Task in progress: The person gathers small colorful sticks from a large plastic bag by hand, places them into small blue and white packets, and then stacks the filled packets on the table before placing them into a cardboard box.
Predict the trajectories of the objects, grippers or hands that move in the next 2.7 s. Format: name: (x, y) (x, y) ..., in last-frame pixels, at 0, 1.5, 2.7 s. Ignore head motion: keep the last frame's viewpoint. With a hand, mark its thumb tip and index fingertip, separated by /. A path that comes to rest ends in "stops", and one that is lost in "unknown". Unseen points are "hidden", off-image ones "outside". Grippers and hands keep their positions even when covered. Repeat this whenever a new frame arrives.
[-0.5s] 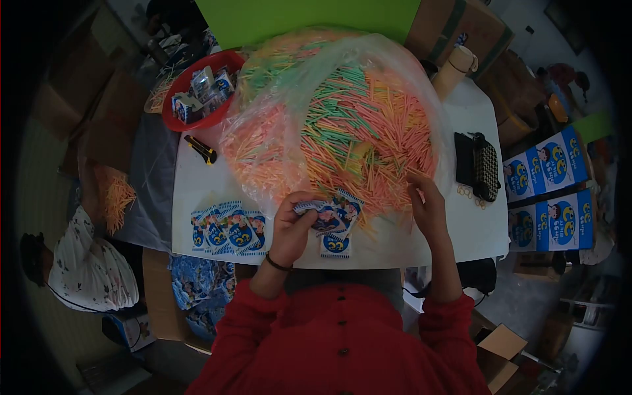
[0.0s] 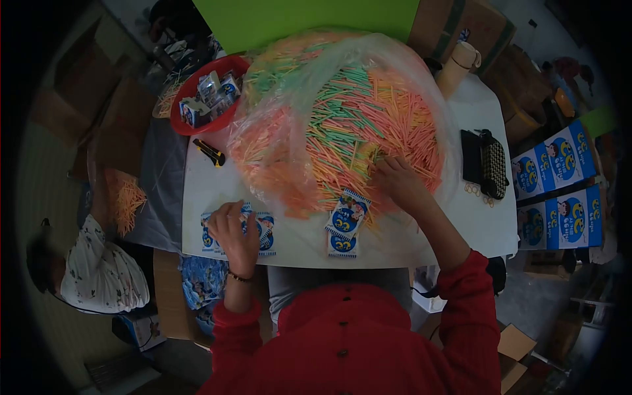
blue and white packet: (343, 243) (348, 214) (346, 233)
small bunch of colorful sticks: hidden (400, 182) (375, 213)
left hand: (250, 214)/(240, 202) (346, 216)/(351, 212) (351, 235)/(353, 224)
right hand: (386, 186)/(375, 177) (402, 184)/(389, 183) (365, 218)/(356, 223)

